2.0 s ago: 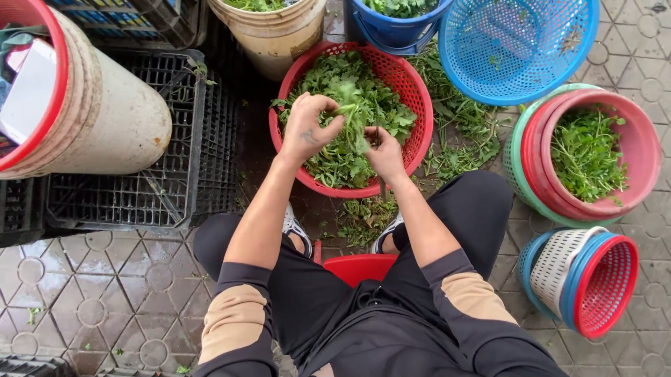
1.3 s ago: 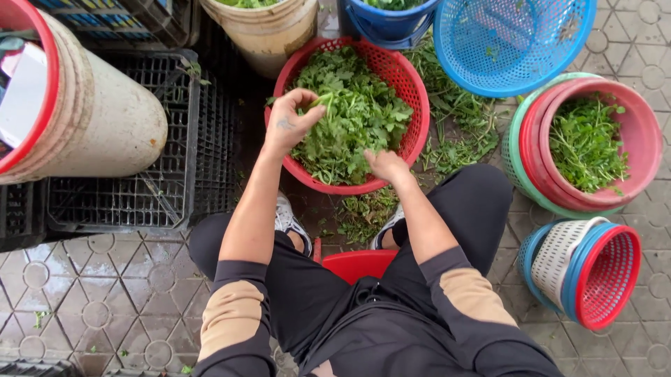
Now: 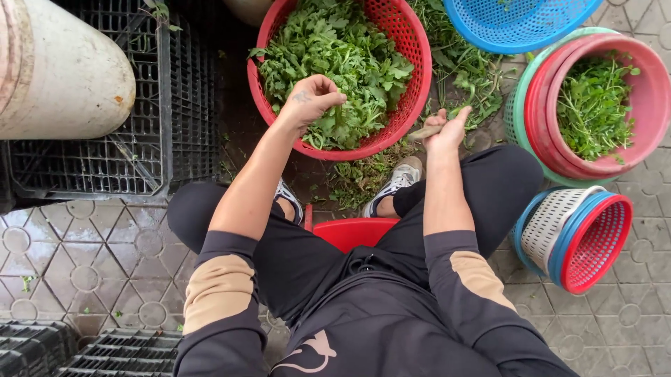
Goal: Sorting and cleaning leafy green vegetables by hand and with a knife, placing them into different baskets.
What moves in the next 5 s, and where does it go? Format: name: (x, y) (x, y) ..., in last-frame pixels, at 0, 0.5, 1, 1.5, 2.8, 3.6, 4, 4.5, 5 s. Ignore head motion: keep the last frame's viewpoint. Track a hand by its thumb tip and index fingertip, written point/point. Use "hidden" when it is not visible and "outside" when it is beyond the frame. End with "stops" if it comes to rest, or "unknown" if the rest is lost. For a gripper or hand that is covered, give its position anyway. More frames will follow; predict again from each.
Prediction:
knife with wooden handle: (434, 128) (376, 150) (364, 135) (366, 119) (387, 141) (410, 111) (390, 120) (375, 143) (391, 137)
bunch of leafy green stems: (338, 115) (318, 109) (307, 98) (301, 77) (287, 62) (277, 102) (340, 112) (337, 114) (355, 113)
left hand: (346, 102)/(340, 96) (297, 76)/(288, 88) (301, 64)/(293, 76) (306, 74)/(309, 45) (291, 60)/(283, 60) (269, 71)/(283, 56) (360, 111)/(355, 93) (356, 104)/(354, 97) (374, 107)/(371, 101)
right hand: (467, 103)/(452, 110) (357, 128)/(360, 119) (347, 96)/(345, 90) (347, 104)/(346, 104) (382, 115)/(381, 112) (396, 85)/(403, 84) (369, 103)/(368, 96) (370, 106)/(363, 93) (392, 94)/(387, 86)

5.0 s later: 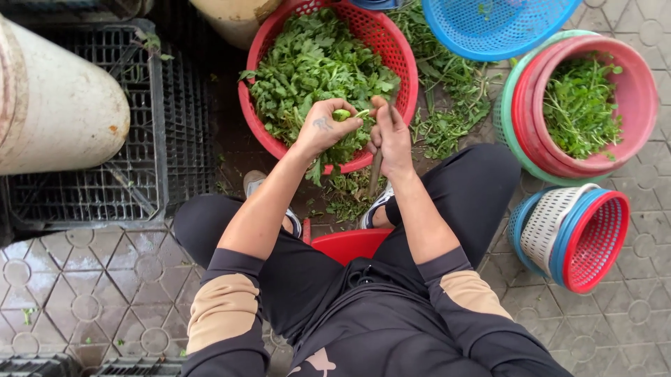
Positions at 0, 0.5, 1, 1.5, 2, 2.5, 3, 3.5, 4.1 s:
knife with wooden handle: (381, 149) (432, 125) (342, 139) (323, 130) (368, 119) (374, 139) (405, 137) (384, 153) (369, 126)
bunch of leafy green stems: (344, 128) (306, 115) (190, 99) (147, 82) (324, 118) (349, 121) (327, 127) (297, 99) (330, 121)
left hand: (361, 122)/(359, 116) (313, 107)/(314, 100) (174, 58)/(187, 55) (124, 50)/(140, 42) (320, 108)/(323, 100) (347, 110)/(341, 107) (329, 119)/(329, 115) (278, 83)/(277, 80) (344, 110)/(338, 107)
right hand: (378, 108)/(373, 100) (415, 104)/(423, 103) (316, 113)/(318, 105) (293, 113)/(297, 110) (345, 95)/(345, 94) (374, 107)/(359, 105) (432, 101)/(417, 109) (400, 111)/(394, 114) (343, 123)/(349, 108)

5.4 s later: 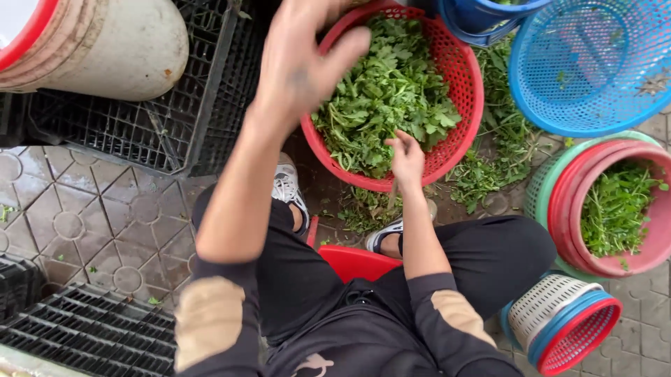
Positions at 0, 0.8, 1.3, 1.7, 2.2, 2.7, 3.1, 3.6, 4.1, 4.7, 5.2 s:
knife with wooden handle: (398, 173) (397, 139) (411, 197) (426, 196) (378, 159) (411, 137) (436, 161) (433, 182) (443, 183) (444, 204) (422, 211)
bunch of leafy green stems: hidden (349, 131) (396, 164) (389, 168) (301, 105) (267, 80) (341, 111) (381, 160) (368, 148) (415, 156) (411, 181)
left hand: (364, 37)/(364, 1) (341, 111)/(337, 109) (398, 148)/(396, 144) (399, 157)/(393, 158) (287, 80)/(289, 80) (267, 64)/(280, 47) (357, 95)/(356, 101) (386, 159)/(390, 157) (381, 146)/(381, 145) (415, 156)/(412, 157) (417, 184)/(412, 177)
right hand: (397, 139)/(396, 132) (379, 112)/(385, 111) (437, 160)/(411, 145) (465, 157)/(454, 148) (364, 143)/(361, 144) (369, 143)/(373, 133) (411, 145)/(417, 140) (409, 162)/(414, 151) (428, 163)/(436, 151) (494, 189)/(449, 162) (441, 171)/(438, 166)

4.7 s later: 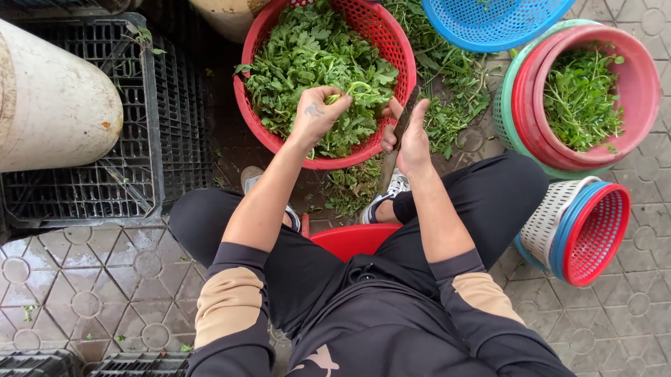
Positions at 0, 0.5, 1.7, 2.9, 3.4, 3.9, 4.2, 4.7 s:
knife with wooden handle: (398, 138) (385, 156) (373, 143) (380, 133) (361, 143) (358, 162) (358, 162) (354, 144)
bunch of leafy green stems: (351, 103) (363, 131) (244, 107) (342, 114) (335, 123) (316, 128) (285, 118) (228, 101)
left hand: (350, 103)/(349, 105) (367, 130)/(362, 127) (257, 89)/(263, 91) (352, 107)/(349, 103) (345, 114)/(347, 115) (323, 110)/(329, 111) (280, 97)/(289, 98) (228, 78)/(241, 72)
right hand: (431, 103)/(391, 100) (384, 110)/(383, 108) (337, 142)/(337, 146) (383, 91)/(367, 100) (357, 98)/(349, 91) (350, 115)/(339, 132) (336, 130)/(336, 129) (318, 137)/(317, 132)

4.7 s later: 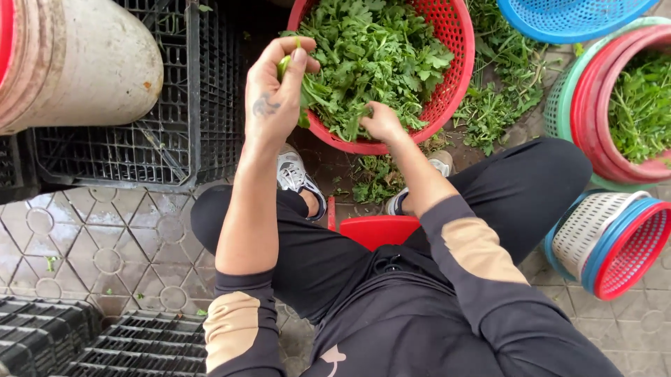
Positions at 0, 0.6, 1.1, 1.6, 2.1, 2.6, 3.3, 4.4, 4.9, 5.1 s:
knife with wooden handle: (396, 132) (416, 146) (424, 155) (454, 138) (431, 131) (440, 115) (441, 131) (462, 149) (450, 149) (456, 147)
bunch of leafy green stems: (296, 79) (381, 124) (393, 116) (387, 100) (321, 93) (328, 97) (382, 119) (399, 139) (384, 143) (379, 196)
left hand: (301, 52)/(314, 47) (392, 125)/(394, 120) (392, 104)/(395, 103) (378, 91)/(382, 86) (325, 84)/(324, 82) (323, 82)/(340, 69) (390, 110)/(398, 105) (412, 134)/(409, 130) (388, 149)/(391, 145) (379, 202)/(378, 191)
right hand: (359, 121)/(358, 115) (410, 124)/(402, 115) (428, 104)/(414, 88) (510, 100)/(496, 99) (421, 100)/(428, 97) (424, 94)/(427, 90) (423, 104)/(423, 98) (484, 111)/(462, 114) (423, 122)/(427, 117) (450, 117)/(449, 113)

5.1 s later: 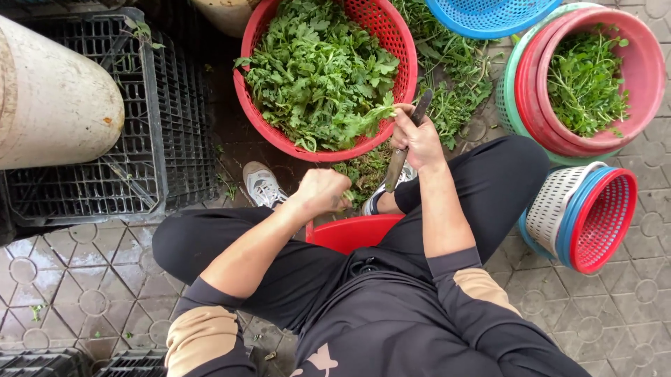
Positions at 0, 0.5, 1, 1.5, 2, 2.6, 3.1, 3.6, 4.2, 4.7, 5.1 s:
knife with wooden handle: (407, 138) (382, 125) (382, 133) (362, 125) (372, 125) (378, 130) (370, 143) (402, 130) (385, 98) (393, 79) (389, 112)
bunch of leafy green stems: (344, 195) (337, 124) (241, 96) (181, 85) (312, 114) (344, 107) (336, 124) (254, 113) (196, 87) (264, 89) (323, 114)
left hand: (345, 200)/(343, 191) (345, 123)/(347, 115) (230, 79)/(231, 79) (176, 57)/(178, 54) (320, 110)/(318, 105) (347, 98)/(344, 94) (341, 121)/(341, 120) (254, 91)/(252, 86) (187, 56)/(180, 49) (274, 75)/(272, 68) (333, 109)/(330, 104)
right hand: (396, 111)/(395, 108) (360, 110)/(360, 111) (343, 138)/(347, 135) (332, 115)/(332, 115) (354, 101)/(353, 100) (401, 90)/(365, 88) (364, 96)/(357, 87) (388, 90)/(389, 94) (355, 98)/(364, 97) (377, 41)/(385, 54) (393, 62)/(383, 81)

